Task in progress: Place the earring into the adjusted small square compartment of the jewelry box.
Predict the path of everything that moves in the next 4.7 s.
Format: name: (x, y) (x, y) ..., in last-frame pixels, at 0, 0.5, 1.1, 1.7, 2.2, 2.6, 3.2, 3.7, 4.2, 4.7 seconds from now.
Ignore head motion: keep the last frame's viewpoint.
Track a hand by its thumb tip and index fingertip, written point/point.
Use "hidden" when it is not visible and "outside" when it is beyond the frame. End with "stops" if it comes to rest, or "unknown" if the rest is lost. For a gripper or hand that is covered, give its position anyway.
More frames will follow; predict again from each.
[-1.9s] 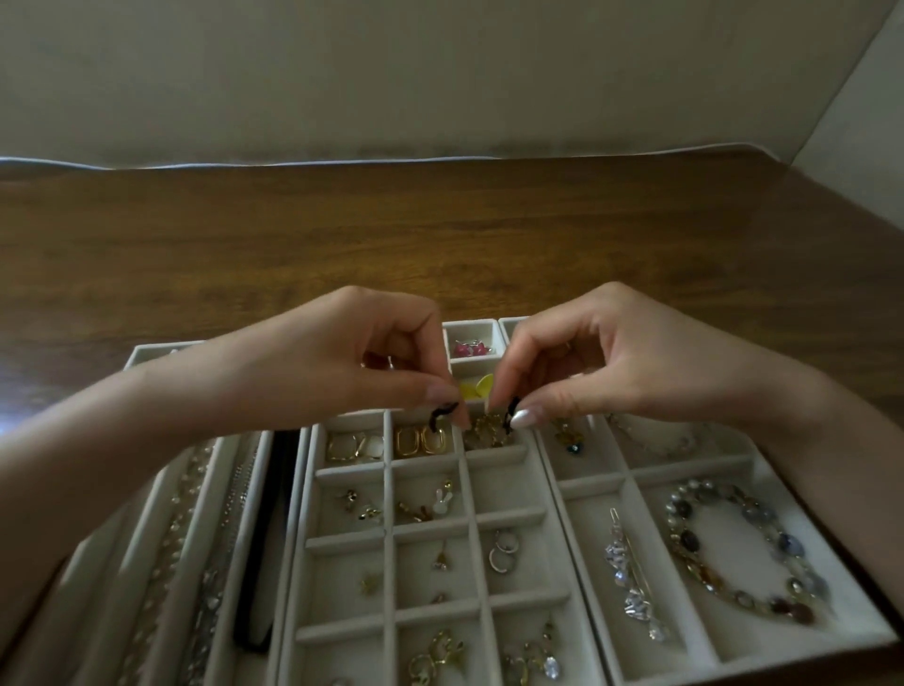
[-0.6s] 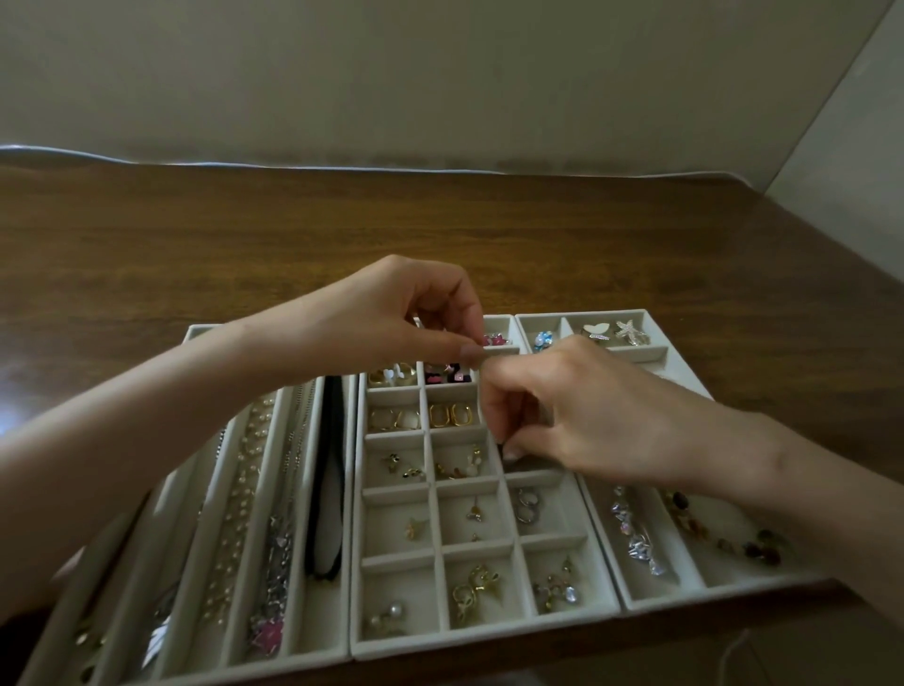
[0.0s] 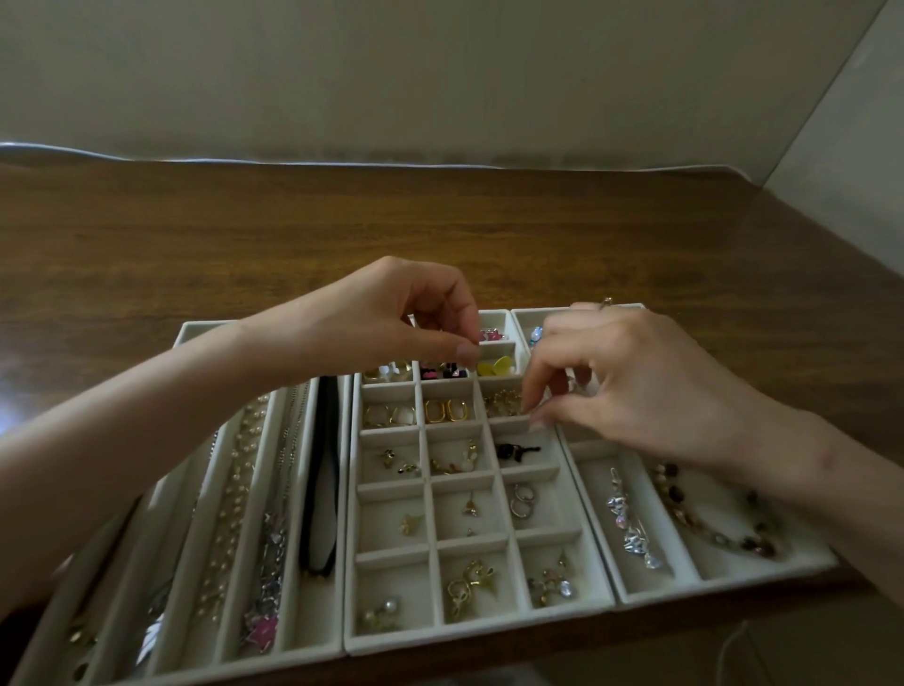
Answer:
black bow earring: (514, 451) (502, 448) (533, 378) (546, 387) (521, 432) (504, 447) (514, 447) stops
black bow earring: (449, 369) (449, 369) (448, 369) (449, 369) (448, 368) (446, 368) (449, 370) (487, 414) (503, 387) (504, 389)
left hand: (487, 355)/(485, 344) (485, 354)/(484, 344) (486, 355)/(483, 343) (485, 354)/(482, 342) (482, 353)/(483, 343) (476, 351)/(479, 340) (476, 355)/(481, 346) (501, 405)/(508, 353) (490, 400)/(512, 362) (522, 423)/(516, 362)
right hand: (522, 429)/(528, 415) (496, 453)/(499, 439) (532, 396)/(534, 383) (540, 404)/(555, 392) (516, 444)/(523, 432) (501, 458)/(509, 445) (534, 415)/(533, 407) (505, 408)/(481, 363) (517, 393)/(510, 374) (503, 397)/(499, 375)

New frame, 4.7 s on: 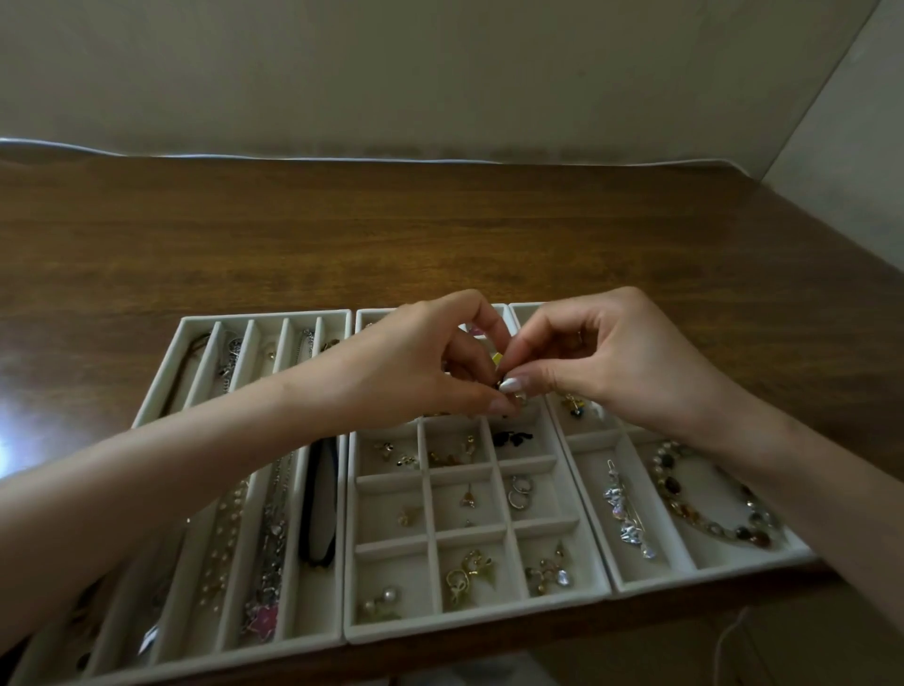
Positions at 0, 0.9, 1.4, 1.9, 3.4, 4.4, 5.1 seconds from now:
black bow earring: (501, 382) (514, 422) (500, 427) (497, 441) hidden (505, 437) (505, 437)
white and gold drop earring: (442, 460) (442, 460) (442, 460) (442, 460) (442, 460) (449, 359) (456, 392)
left hand: (519, 415)/(514, 355) (512, 427)/(521, 416) (497, 358)/(494, 360) (497, 353)/(491, 356) (452, 384)/(438, 378) (450, 391)/(469, 352) (459, 385)/(472, 357)
right hand: (500, 390)/(496, 368) (521, 429)/(516, 412) (498, 440)/(495, 421) (498, 447)/(499, 436) (435, 450)/(433, 437) (454, 375)/(450, 362) (452, 398)/(456, 371)

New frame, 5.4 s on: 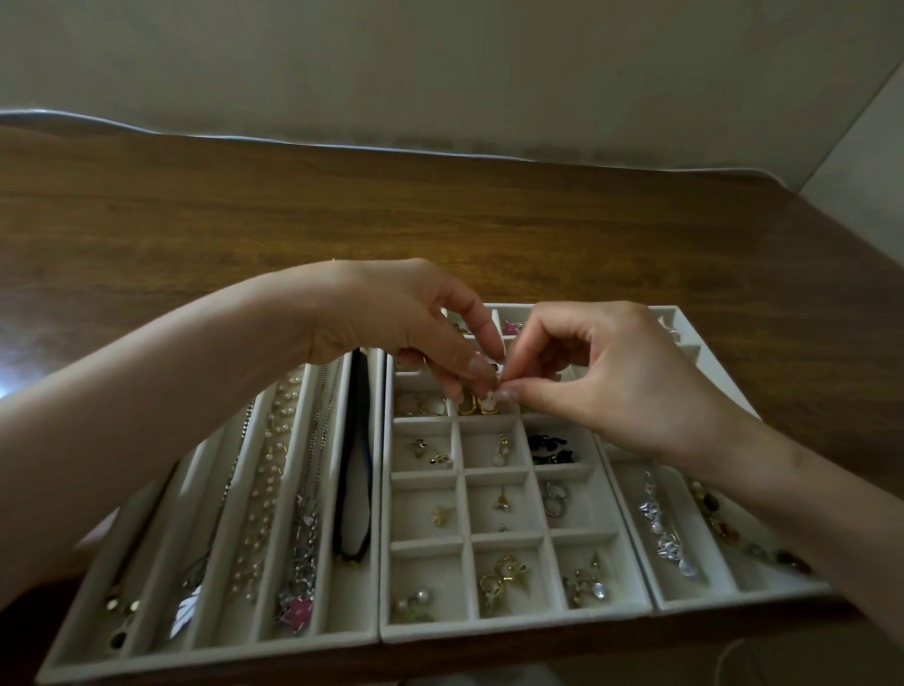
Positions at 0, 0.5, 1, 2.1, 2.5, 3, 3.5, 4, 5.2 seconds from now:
white and gold drop earring: (492, 396) (490, 424) (473, 453) (481, 454) (483, 454) (478, 451) hidden hidden hidden
left hand: (495, 380)/(504, 364) (487, 343)/(487, 353) (490, 316)/(490, 334) (496, 319)/(497, 336) (499, 317)/(501, 337) (499, 318)/(499, 338) (500, 318)/(501, 336) (425, 391)/(421, 387) (398, 324)/(395, 330)
right hand: (492, 401)/(501, 384) (484, 426)/(479, 413) (468, 451)/(465, 444) (459, 445)/(467, 440) (485, 444)/(462, 438) (486, 452)/(492, 451) (480, 450)/(502, 445) (443, 447)/(445, 441) (399, 462)/(396, 452)

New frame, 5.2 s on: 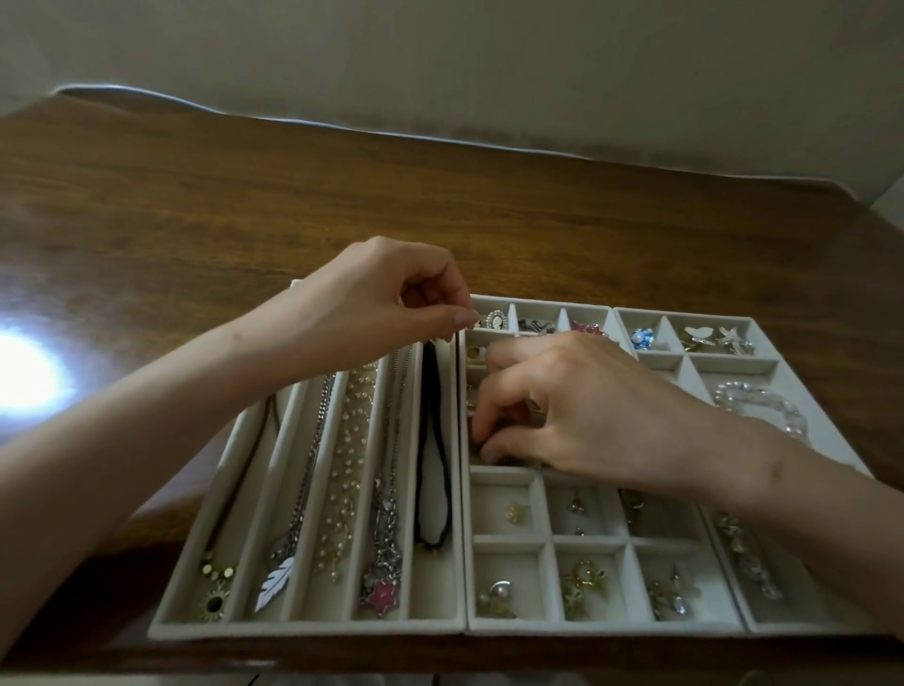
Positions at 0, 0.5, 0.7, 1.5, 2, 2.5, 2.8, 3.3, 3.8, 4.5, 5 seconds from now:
small black and crystal stud earring: hidden (499, 380) (505, 376) (515, 390) (497, 421) (480, 451) stops
small black and crystal stud earring: (515, 457) (515, 457) (515, 457) (515, 457) (515, 457) (515, 457) (515, 457) (515, 457) (507, 454) (496, 451) (495, 453)
left hand: (482, 317)/(477, 322) (490, 380)/(494, 362) (493, 399)/(504, 372) (476, 354)/(481, 338) (475, 321)/(474, 325) (477, 319)/(476, 323) (473, 317)/(473, 323) (476, 318)/(473, 324) (475, 317)/(476, 323) (477, 318)/(475, 324) (480, 328)/(477, 332)
right hand: (472, 456)/(470, 445) (507, 398)/(501, 380) (507, 399)/(504, 373) (512, 407)/(492, 391) (495, 442)/(467, 418) (488, 438)/(492, 428) (474, 459)/(486, 446) (501, 423)/(508, 415) (474, 443)/(480, 434) (485, 441)/(492, 439) (477, 453)/(478, 440)

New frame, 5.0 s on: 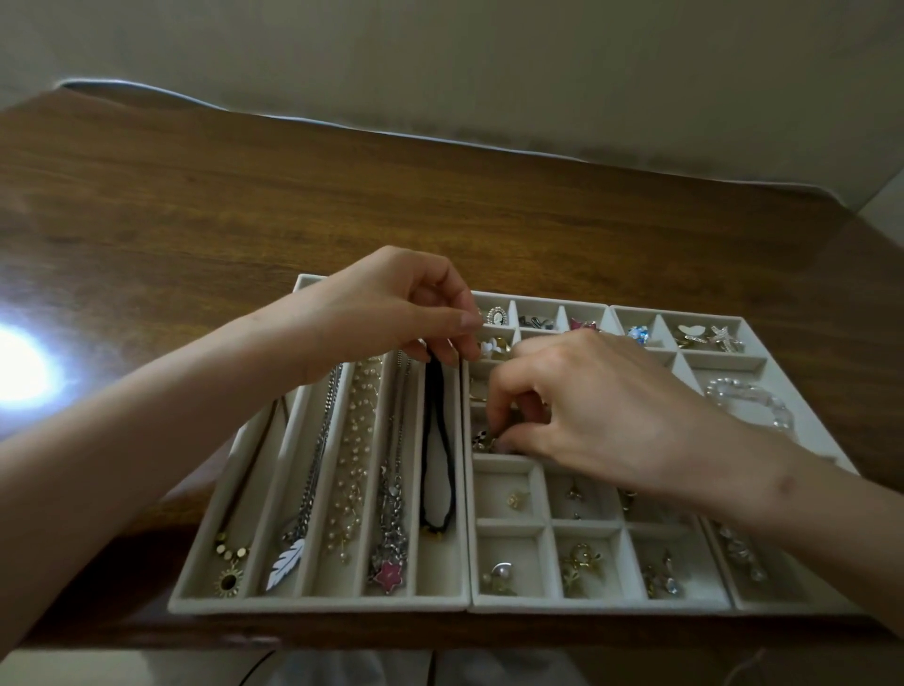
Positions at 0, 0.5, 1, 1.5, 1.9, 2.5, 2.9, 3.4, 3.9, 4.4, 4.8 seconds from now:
small black and crystal stud earring: (496, 443) (519, 419) (545, 419) (547, 420) (549, 420) (546, 417) (547, 416) (539, 410) (526, 416) (520, 385) (521, 357)
left hand: (483, 322)/(480, 326) (504, 434)/(507, 418) (510, 428)/(502, 422) (503, 408)/(484, 404) (505, 421)/(503, 418) (506, 413)/(497, 410) (502, 409)/(505, 404) (514, 407)/(506, 395) (515, 396)/(506, 392) (520, 412)/(526, 379) (528, 384)/(521, 349)
right hand: (479, 442)/(480, 430) (519, 414)/(533, 417) (535, 419)/(557, 416) (537, 416)/(561, 415) (544, 418)/(557, 416) (540, 412)/(551, 411) (542, 414)/(556, 415) (532, 405)/(543, 404) (523, 414)/(535, 408) (521, 396)/(530, 384) (532, 385)/(526, 368)

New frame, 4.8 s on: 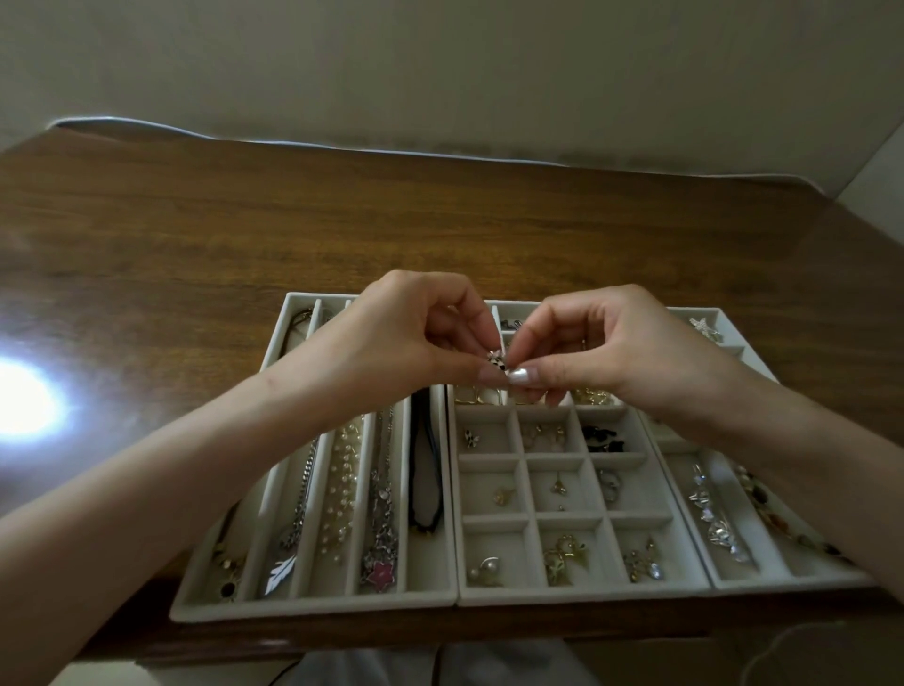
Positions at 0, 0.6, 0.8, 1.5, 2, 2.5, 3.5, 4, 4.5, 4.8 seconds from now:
small black and crystal stud earring: (497, 359) (490, 352) (495, 355) (498, 367) (496, 403) (494, 436) stops
left hand: (506, 384)/(498, 352) (507, 383)/(497, 351) (502, 375)/(500, 350) (496, 365)/(501, 337) (460, 311)/(468, 315) (470, 323)/(475, 330) (499, 365)/(493, 367) (506, 378)/(496, 378) (532, 418)/(520, 414) (527, 413)/(515, 410)
right hand: (510, 385)/(504, 369) (498, 361)/(498, 356) (498, 365)/(502, 351) (493, 376)/(496, 359) (477, 429)/(480, 431) (506, 419)/(511, 412) (465, 499)/(470, 495) (530, 447)/(528, 439) (544, 506)/(538, 491) (531, 505)/(519, 491)

